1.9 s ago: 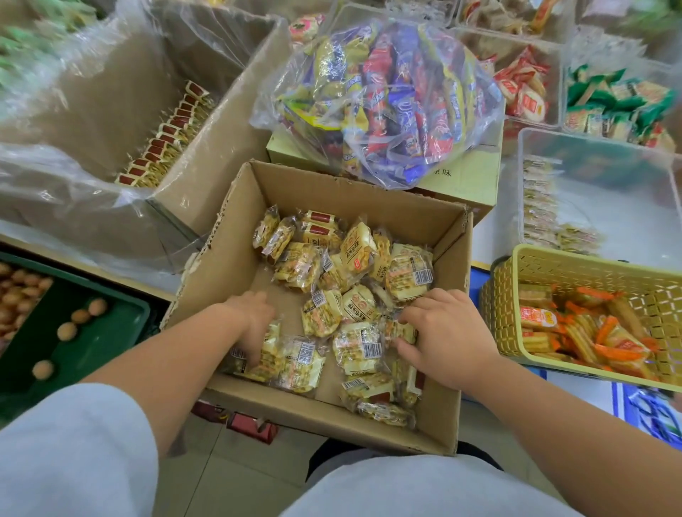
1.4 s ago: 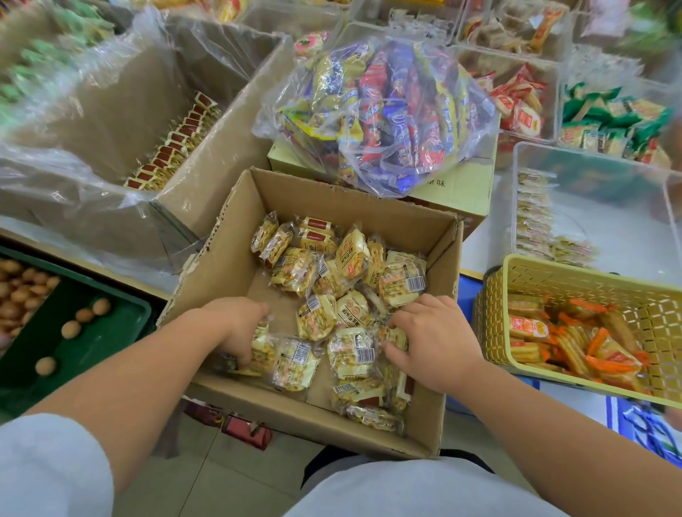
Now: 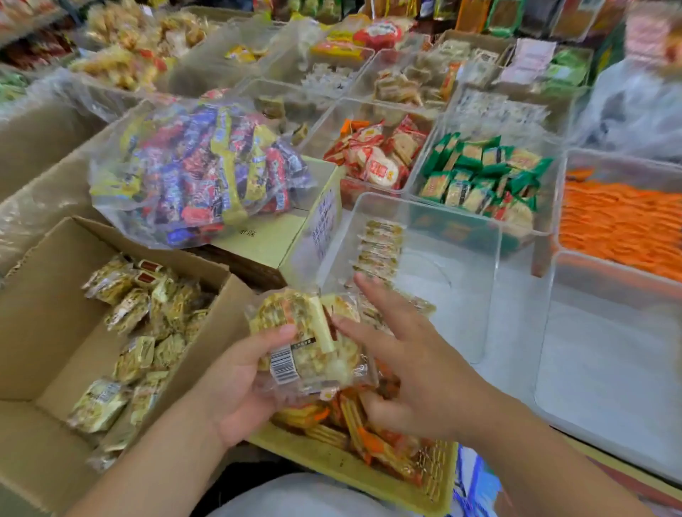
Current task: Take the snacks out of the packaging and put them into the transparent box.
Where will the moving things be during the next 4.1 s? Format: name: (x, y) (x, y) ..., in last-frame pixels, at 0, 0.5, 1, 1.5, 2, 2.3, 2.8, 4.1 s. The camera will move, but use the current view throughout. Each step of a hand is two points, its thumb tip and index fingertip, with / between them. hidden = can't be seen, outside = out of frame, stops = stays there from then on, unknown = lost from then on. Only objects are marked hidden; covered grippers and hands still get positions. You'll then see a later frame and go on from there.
yellow wrapped biscuit packet: (346, 336) (369, 321) (430, 255) (402, 292) (405, 290) (407, 288) stops
yellow wrapped biscuit packet: (322, 333) (354, 288) (347, 282) (345, 281) (354, 289) (380, 310) (432, 246) (416, 277)
yellow wrapped biscuit packet: (290, 341) (331, 290) (322, 291) (319, 290) (325, 296) (343, 303) (321, 300) (377, 296)
left hand: (302, 335)/(323, 323) (338, 288)/(352, 289) (326, 282)/(331, 284) (321, 285)/(330, 282) (326, 287)/(337, 288) (348, 295)/(360, 300) (325, 291)/(334, 295) (382, 330)/(372, 255)
right hand: (364, 388)/(333, 312) (396, 346)/(386, 314) (446, 254)/(455, 254) (401, 284)/(412, 287) (385, 300)/(380, 255) (396, 326)/(377, 293) (442, 250)/(438, 235) (398, 299)/(396, 273)

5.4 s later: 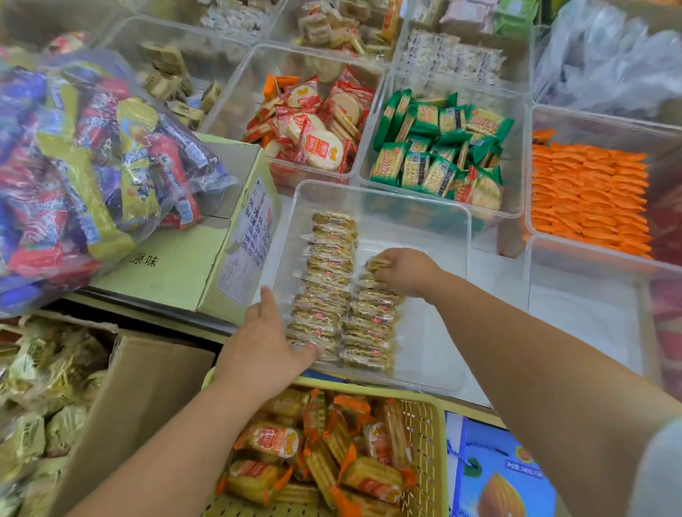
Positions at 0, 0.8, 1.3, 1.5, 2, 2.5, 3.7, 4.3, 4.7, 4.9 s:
left hand: (324, 343)/(263, 278) (322, 337)/(264, 278) (120, 475)/(106, 420) outside outside outside outside outside outside outside/(179, 499)
right hand: (378, 272)/(376, 263) (351, 279)/(363, 255) (218, 372)/(234, 313) outside outside outside outside outside outside outside

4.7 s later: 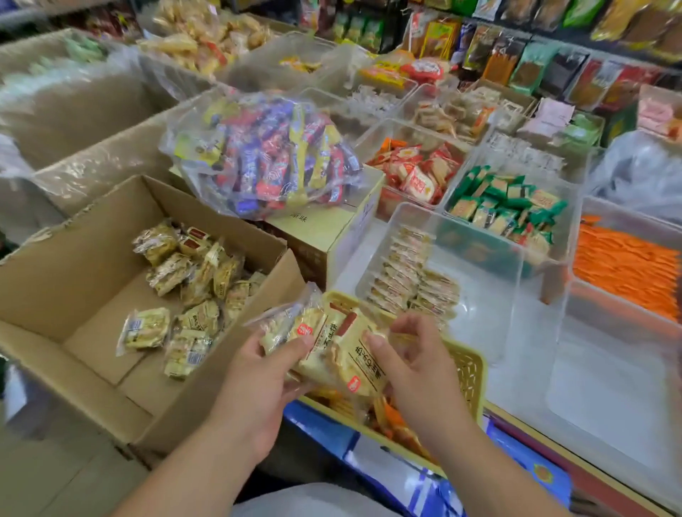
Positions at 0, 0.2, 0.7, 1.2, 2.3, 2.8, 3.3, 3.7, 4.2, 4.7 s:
yellow wrapped biscuit packet: (360, 354) (405, 336) (462, 286) (463, 254) (444, 268) stops
yellow wrapped biscuit packet: (318, 339) (355, 337) (434, 312) (394, 265) (431, 264) (477, 239) (434, 265) (441, 264) stops
yellow wrapped biscuit packet: (279, 328) (328, 334) (413, 284) (375, 247) (423, 258) (394, 263) (389, 262) (396, 255) (447, 282) (448, 288)
left hand: (313, 343)/(297, 319) (357, 342)/(337, 317) (435, 300)/(394, 279) (389, 255)/(362, 249) (455, 288)/(430, 255) (395, 256)/(389, 253) (394, 252)/(385, 260) (386, 247)/(390, 243) (464, 324)/(441, 257) (436, 281)/(430, 275)
right hand: (370, 334)/(386, 324) (380, 371)/(395, 321) (462, 311)/(459, 278) (470, 259)/(463, 247) (450, 258)/(436, 254) (468, 241)/(478, 241) (442, 262)/(439, 261) (434, 241)/(431, 238) (457, 294)/(458, 269) (450, 316)/(445, 279)

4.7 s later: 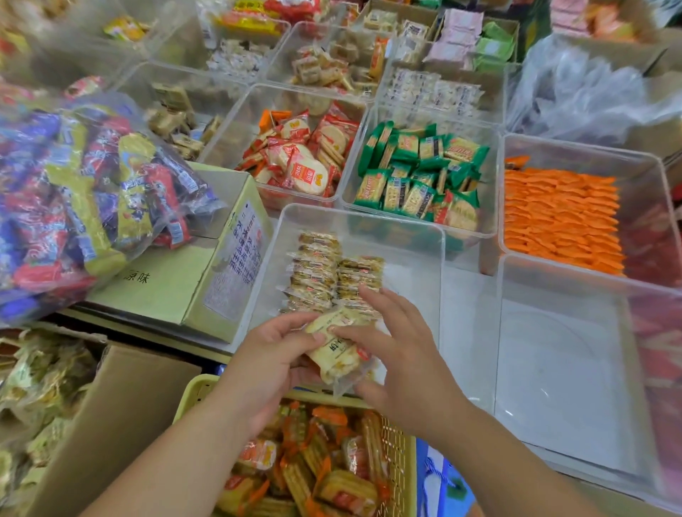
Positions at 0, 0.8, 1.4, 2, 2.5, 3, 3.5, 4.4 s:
yellow wrapped biscuit packet: (339, 345) (355, 250) (349, 258) (363, 255) (363, 255) (363, 255) hidden hidden
yellow wrapped biscuit packet: hidden hidden hidden (42, 501) (42, 501) (42, 501) (42, 509) outside
yellow wrapped biscuit packet: outside outside outside outside outside outside (20, 509) outside
left hand: (323, 337)/(323, 317) (305, 328)/(254, 283) (307, 328)/(253, 281) (114, 474)/(110, 420) outside outside (7, 512)/(20, 487) outside
right hand: (351, 382)/(333, 332) (358, 250)/(356, 241) (354, 251)/(355, 248) (188, 408)/(189, 365) outside outside/(15, 505) outside/(17, 505) outside

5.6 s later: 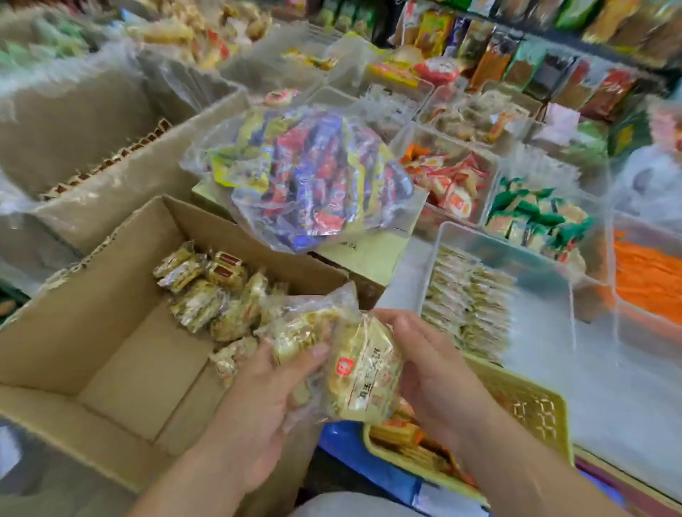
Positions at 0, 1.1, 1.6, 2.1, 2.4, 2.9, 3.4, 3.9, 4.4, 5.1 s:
yellow wrapped biscuit packet: (362, 368) (576, 295) (508, 260) (492, 267) (487, 268) (498, 266) stops
yellow wrapped biscuit packet: (311, 336) (523, 312) (498, 299) (497, 302) (493, 302) (475, 271) (474, 274) (472, 278) (454, 284) (533, 295)
yellow wrapped biscuit packet: (293, 357) (563, 304) (514, 292) (508, 295) (505, 296) (494, 263) (491, 266) (488, 270) (465, 278) (557, 275)
left hand: (331, 362)/(310, 323) (532, 328)/(520, 294) (495, 307)/(487, 290) (496, 306)/(483, 287) (490, 307)/(477, 286) (484, 278)/(453, 260) unknown
right hand: (387, 320)/(365, 319) (574, 302)/(572, 288) (519, 265)/(510, 252) (506, 273)/(503, 267) (504, 275)/(494, 266) (505, 259)/(500, 279) (494, 259)/(495, 283) (516, 260)/(498, 283) (511, 274)/(502, 276) (562, 291)/(539, 280)

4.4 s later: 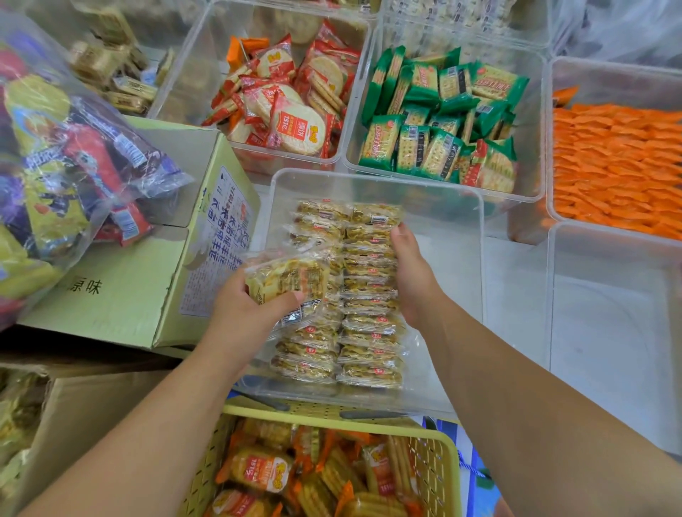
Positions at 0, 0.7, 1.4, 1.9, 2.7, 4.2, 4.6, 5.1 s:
yellow wrapped biscuit packet: (296, 277) (329, 355) outside outside (434, 395) (429, 421) hidden hidden
yellow wrapped biscuit packet: (279, 288) (303, 323) outside outside (321, 379) (337, 402) (415, 441) (424, 454)
left hand: (301, 298)/(284, 272) (344, 372)/(315, 318) outside/(322, 514) outside/(401, 505) (330, 368)/(303, 334) (346, 425)/(356, 383) (385, 476)/(390, 375) (370, 417)/(374, 394)
right hand: (393, 225)/(394, 220) (373, 336)/(369, 283) outside/(521, 505) outside (456, 373)/(434, 374) (398, 359)/(402, 365) (447, 451)/(436, 395) (468, 505)/(464, 429)

